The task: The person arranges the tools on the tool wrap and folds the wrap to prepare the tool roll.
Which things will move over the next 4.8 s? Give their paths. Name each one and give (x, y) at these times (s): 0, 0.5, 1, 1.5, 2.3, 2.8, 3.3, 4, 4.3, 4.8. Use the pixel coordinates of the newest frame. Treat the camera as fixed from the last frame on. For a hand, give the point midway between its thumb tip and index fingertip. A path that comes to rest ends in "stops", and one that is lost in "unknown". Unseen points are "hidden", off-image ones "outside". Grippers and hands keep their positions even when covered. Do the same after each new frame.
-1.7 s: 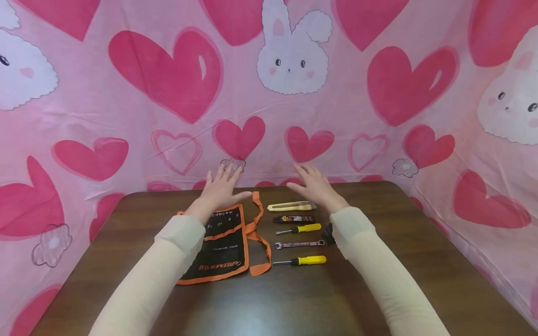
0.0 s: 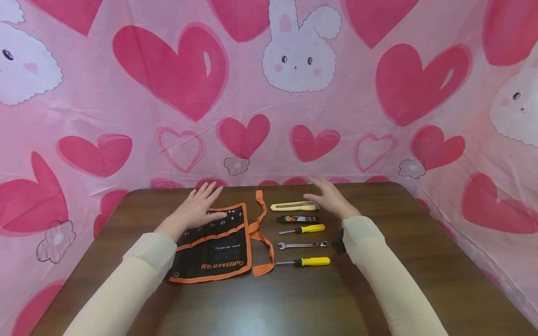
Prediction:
left hand: (222, 202) (217, 212) (213, 220) (212, 224) (211, 227) (205, 230) (201, 233) (202, 232) (201, 234) (201, 238)
right hand: (306, 187) (308, 193) (309, 201) (311, 205) stops

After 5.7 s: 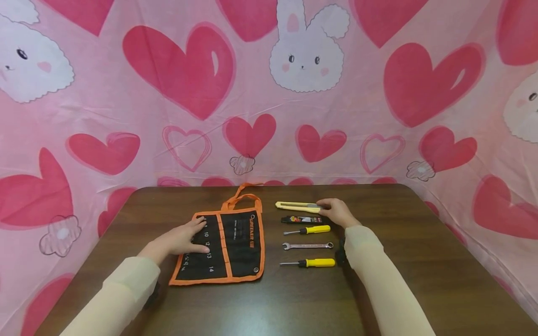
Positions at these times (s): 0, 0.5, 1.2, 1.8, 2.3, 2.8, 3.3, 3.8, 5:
pale yellow utility knife: (301, 206) (300, 207) (300, 207) (300, 206) (301, 205) (298, 206) (292, 209) (285, 221) (274, 253)
right hand: (319, 209) (318, 208) (316, 208) (316, 210) (316, 209) (313, 208) (309, 212) (301, 224) (291, 254)

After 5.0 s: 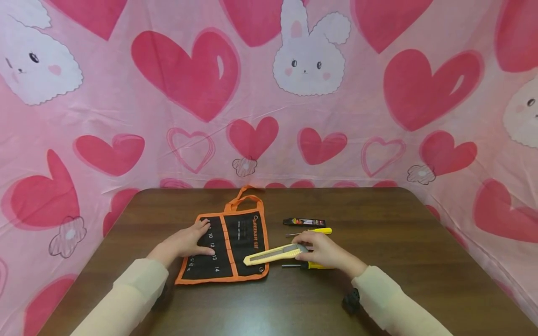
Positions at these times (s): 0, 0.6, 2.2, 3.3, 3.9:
pale yellow utility knife: (277, 254) (269, 262) (250, 267) (244, 268) (244, 269)
right hand: (293, 255) (286, 262) (260, 271) (245, 275) (242, 275)

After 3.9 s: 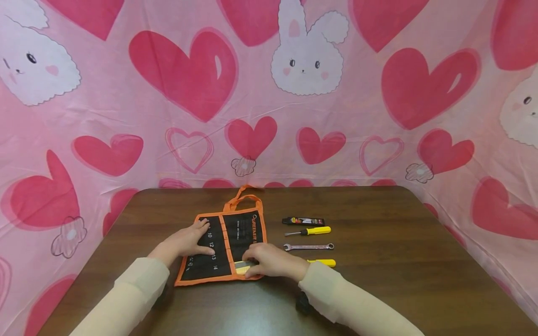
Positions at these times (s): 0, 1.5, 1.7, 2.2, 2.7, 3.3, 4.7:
right hand: (241, 274) (263, 224) (272, 217) (288, 210) (302, 208) (310, 214) (313, 223)

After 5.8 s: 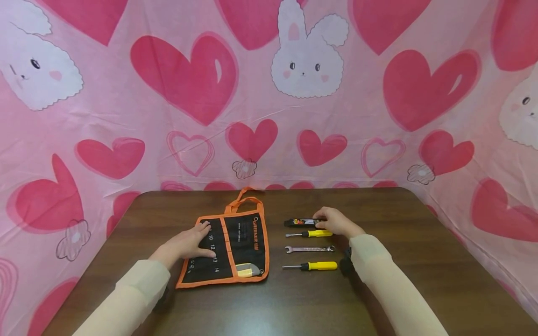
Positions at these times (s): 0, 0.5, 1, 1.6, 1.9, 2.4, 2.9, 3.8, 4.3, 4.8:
black blade case with printed label: (304, 223) (301, 221) (291, 221) (277, 230) (271, 238) (265, 248) (259, 250) (251, 250) (249, 253) (250, 256)
right hand: (316, 224) (312, 222) (301, 223) (285, 231) (279, 239) (273, 248) (268, 251) (259, 252) (258, 256) (257, 260)

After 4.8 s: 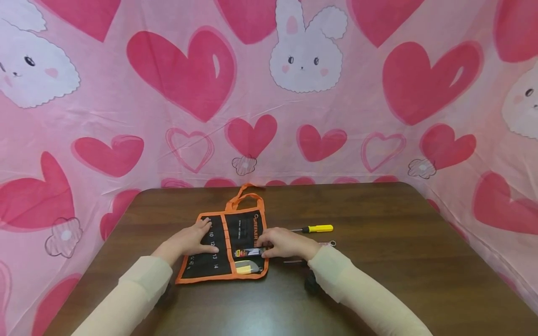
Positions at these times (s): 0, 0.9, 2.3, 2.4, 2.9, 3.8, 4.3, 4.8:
black blade case with printed label: (250, 252) (250, 249) (242, 252) (241, 253) stops
right hand: (257, 256) (258, 251) (246, 256) (245, 257) (241, 257) (229, 255) (228, 254) (235, 244)

